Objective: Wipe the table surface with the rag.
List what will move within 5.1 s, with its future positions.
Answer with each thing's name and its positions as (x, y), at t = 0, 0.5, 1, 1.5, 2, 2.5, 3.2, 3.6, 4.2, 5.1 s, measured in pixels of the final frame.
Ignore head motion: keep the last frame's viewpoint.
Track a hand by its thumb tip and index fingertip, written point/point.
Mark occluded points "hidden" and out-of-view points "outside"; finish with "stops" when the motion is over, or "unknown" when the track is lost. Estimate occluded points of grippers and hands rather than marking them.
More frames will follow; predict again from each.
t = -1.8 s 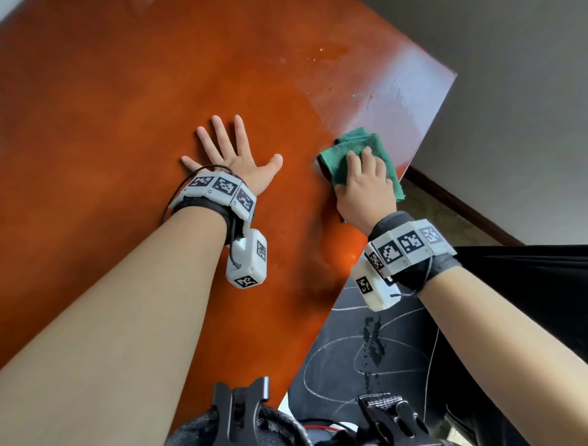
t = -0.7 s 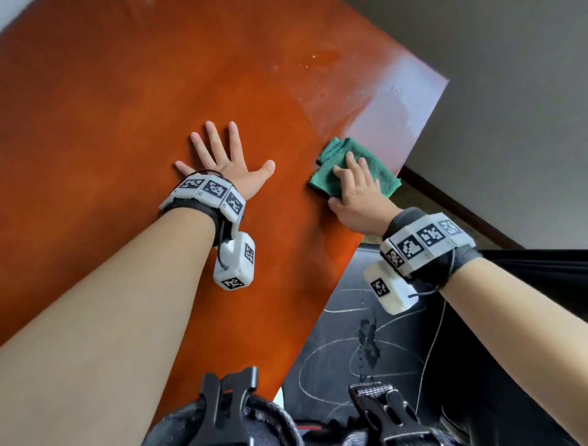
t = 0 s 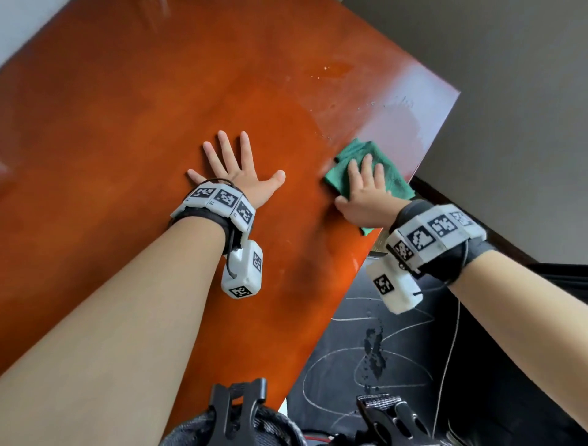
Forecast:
green rag: (369, 177) (338, 124) (369, 197) (415, 119) (427, 105) (337, 186) (395, 101) (386, 178) (422, 86) (396, 140)
right hand: (337, 197)/(350, 161) (309, 145)/(313, 113) (344, 224)/(345, 185) (378, 126)/(403, 107) (395, 110)/(414, 89) (315, 211)/(306, 179) (370, 116)/(375, 89) (371, 194)/(362, 169) (400, 99)/(408, 73) (359, 154)/(379, 125)

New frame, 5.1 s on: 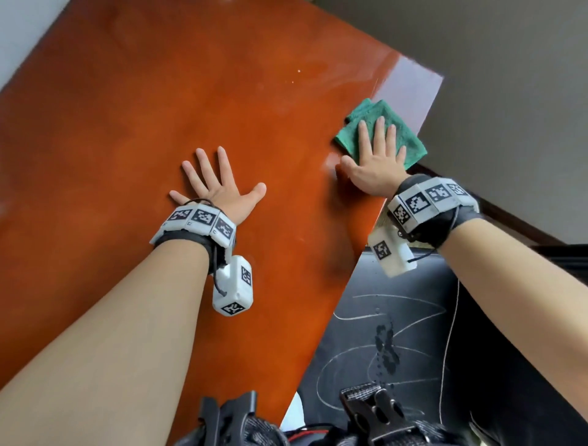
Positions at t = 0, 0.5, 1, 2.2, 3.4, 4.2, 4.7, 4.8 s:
green rag: (379, 136) (403, 77) (371, 115) (351, 122) (313, 91) (301, 114) (314, 37) (323, 26)
right hand: (343, 155)/(361, 122) (370, 87)/(393, 70) (331, 119)/(360, 98) (323, 136)/(326, 115) (286, 100)/(290, 81) (275, 138)/(273, 112) (285, 49)/(291, 31) (297, 32)/(302, 19)

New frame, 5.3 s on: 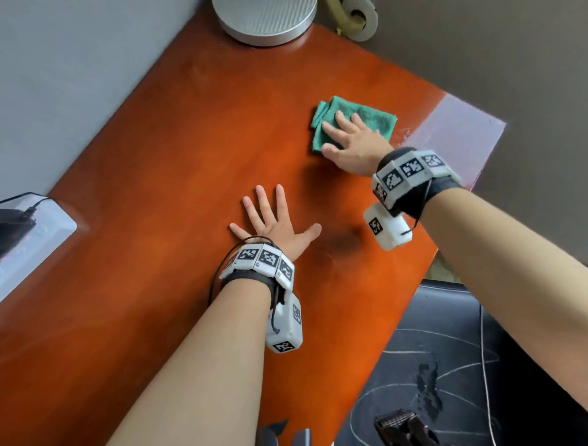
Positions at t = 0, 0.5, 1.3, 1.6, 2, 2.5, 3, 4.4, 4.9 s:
green rag: (353, 127) (321, 131) (261, 85) (250, 67) (263, 63) (258, 79) (333, 52) (348, 252) (359, 319)
left hand: (319, 226)/(278, 185) (295, 200)/(263, 173) (206, 170)/(166, 154) (206, 169)/(166, 154) (200, 167)/(166, 154) (201, 168)/(167, 155) (201, 167)/(168, 156) (201, 167)/(169, 161) (254, 216)/(243, 182)
right hand: (322, 145)/(324, 122) (291, 133)/(296, 119) (228, 82)/(238, 72) (220, 72)/(227, 57) (232, 64)/(248, 59) (228, 82)/(233, 74) (311, 61)/(310, 43) (343, 280)/(321, 251) (352, 345)/(329, 328)

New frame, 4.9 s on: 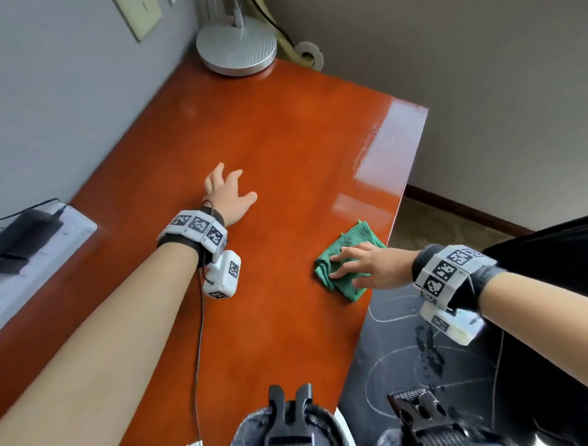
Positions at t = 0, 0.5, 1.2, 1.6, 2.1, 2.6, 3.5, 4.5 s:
green rag: (351, 260) (348, 263) (363, 292) (370, 256) (385, 174) (395, 142) (381, 119) (406, 115)
left hand: (253, 192)/(240, 170) (323, 277)/(329, 248) (354, 306)/(353, 279) (370, 282)/(354, 250) (366, 173)/(364, 151) (364, 164)/(334, 143) stops
right hand: (349, 281)/(328, 276) (364, 261)/(350, 242) (377, 300)/(363, 274) (374, 261)/(370, 235) (384, 175)/(387, 158) (393, 147)/(399, 122) (371, 126)/(374, 103) (397, 117)/(413, 98)

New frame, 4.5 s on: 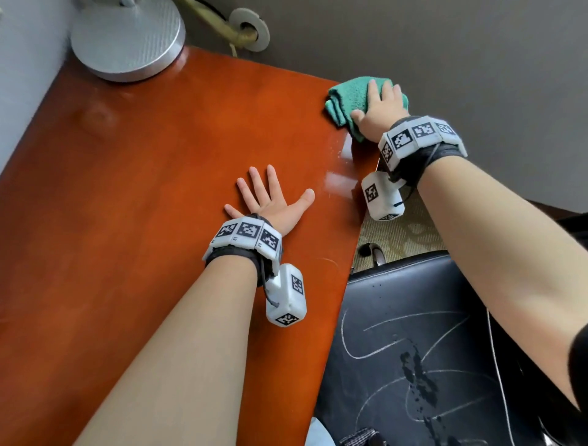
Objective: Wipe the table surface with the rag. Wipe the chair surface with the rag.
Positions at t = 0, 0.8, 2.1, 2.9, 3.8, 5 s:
green rag: (366, 107) (338, 235) (351, 226) (370, 230) (320, 316) (340, 323)
black leather swivel chair: (420, 360) (420, 360) (420, 360) (407, 355) (396, 339) (358, 290)
left hand: (313, 192)/(271, 167) (310, 197)/(270, 169) outside outside outside outside
right hand: (353, 112)/(374, 82) (351, 280)/(323, 260) outside outside outside (511, 422)/(502, 416)

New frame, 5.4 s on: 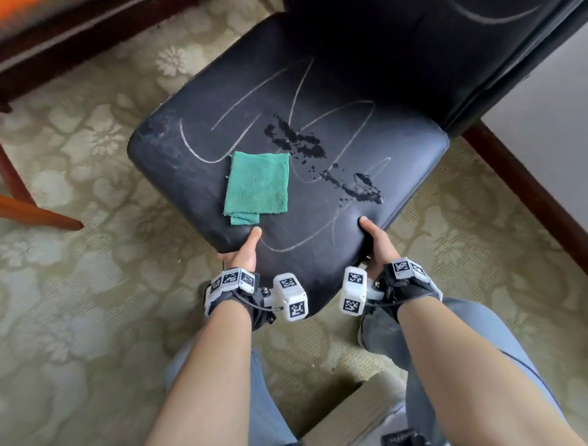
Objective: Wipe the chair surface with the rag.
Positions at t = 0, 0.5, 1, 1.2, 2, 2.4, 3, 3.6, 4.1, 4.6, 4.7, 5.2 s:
green rag: (257, 186) (257, 186) (257, 186) (257, 186) (327, 291) (325, 293) (366, 262) (389, 258) (344, 269) (402, 243) (406, 243) (357, 269)
black leather swivel chair: (299, 154) (327, 215) (338, 245) (337, 248) (338, 251) (336, 242) (333, 231) (338, 228) (339, 225) (342, 229) stops
left hand: (259, 229)/(225, 256) (312, 302)/(288, 321) (280, 302)/(288, 290) (278, 298)/(281, 313) (307, 293)/(295, 308) (270, 276)/(252, 266) (231, 256)/(182, 240) (262, 292)/(213, 286) (259, 289)/(215, 259) (279, 306)/(231, 285) (272, 289)/(229, 271) (280, 253)/(232, 226)
right hand: (356, 214)/(351, 230) (406, 280)/(402, 294) (427, 285)/(417, 279) (413, 300)/(409, 301) (417, 273)/(439, 261) (318, 298)/(317, 253) (338, 272)/(341, 237) (360, 260)/(366, 231) (323, 284)/(314, 253) (385, 246)/(391, 217) (383, 249)/(395, 220) (333, 291)/(333, 255)

